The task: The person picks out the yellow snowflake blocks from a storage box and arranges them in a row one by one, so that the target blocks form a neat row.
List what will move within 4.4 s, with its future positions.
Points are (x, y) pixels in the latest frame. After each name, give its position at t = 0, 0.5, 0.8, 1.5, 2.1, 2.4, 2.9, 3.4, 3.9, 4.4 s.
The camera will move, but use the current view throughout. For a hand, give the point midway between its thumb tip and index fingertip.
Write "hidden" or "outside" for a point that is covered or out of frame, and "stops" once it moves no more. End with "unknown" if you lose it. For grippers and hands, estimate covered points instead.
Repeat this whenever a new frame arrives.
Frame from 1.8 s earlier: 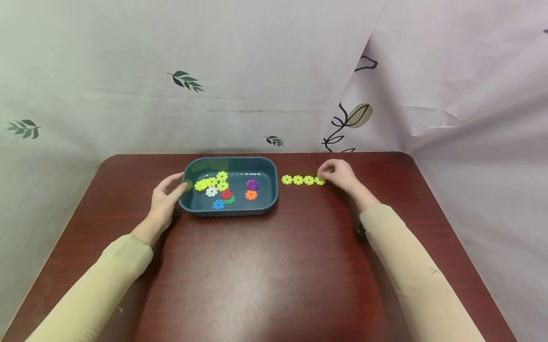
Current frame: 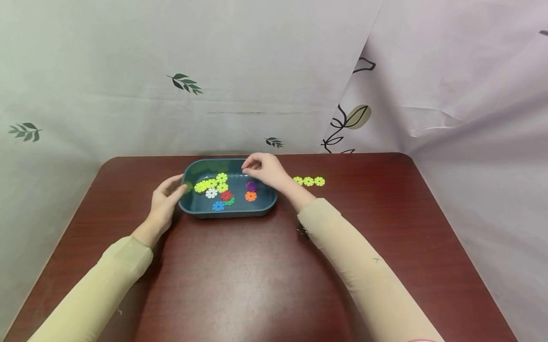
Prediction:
yellow snowflake block: (222, 187) (222, 187) (222, 187) (222, 187) (220, 189) (220, 189) (221, 190) (221, 194) (223, 190) (238, 178)
right hand: (238, 170) (223, 178) (220, 180) (210, 185) (212, 188) (210, 190) (210, 192) (210, 190) (211, 187) (229, 174)

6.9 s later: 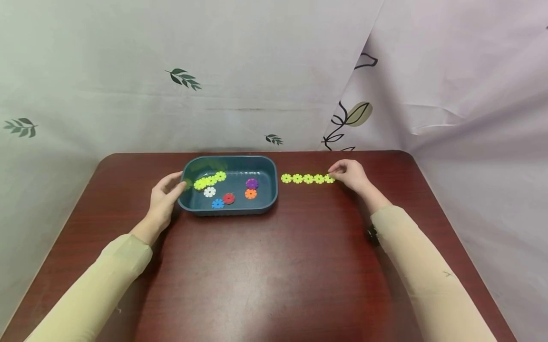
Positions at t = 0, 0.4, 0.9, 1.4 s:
right hand: (328, 174) (328, 175) (327, 172) (311, 157)

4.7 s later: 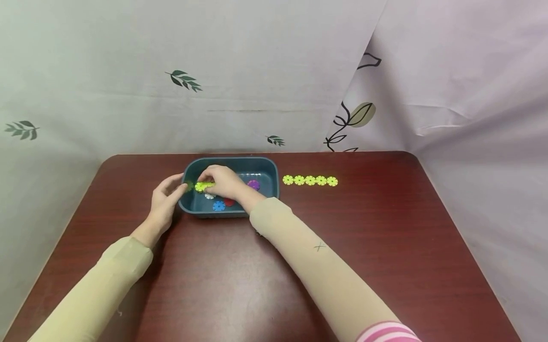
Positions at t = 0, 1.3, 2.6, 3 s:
yellow snowflake block: (200, 187) (202, 186) (220, 172) (243, 165)
right hand: (194, 187) (197, 187) (216, 168) (240, 161)

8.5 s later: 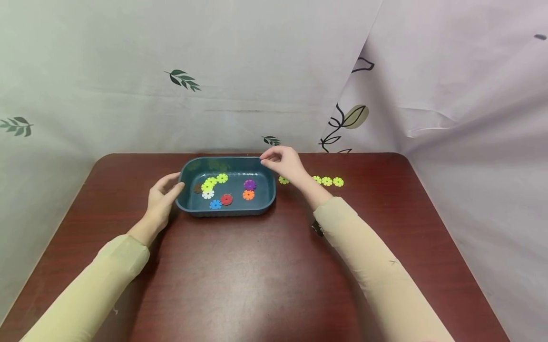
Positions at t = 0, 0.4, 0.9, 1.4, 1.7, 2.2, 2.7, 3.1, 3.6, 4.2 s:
right hand: (256, 160) (231, 167) (214, 176) (203, 183) (200, 184) (200, 185) (200, 187) (201, 187) (199, 186) (202, 180)

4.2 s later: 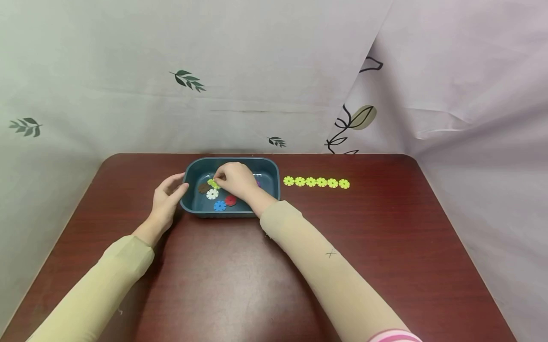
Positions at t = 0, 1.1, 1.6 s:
yellow snowflake block: (212, 182) (224, 166) (253, 163)
right hand: (207, 180) (222, 163) (253, 159)

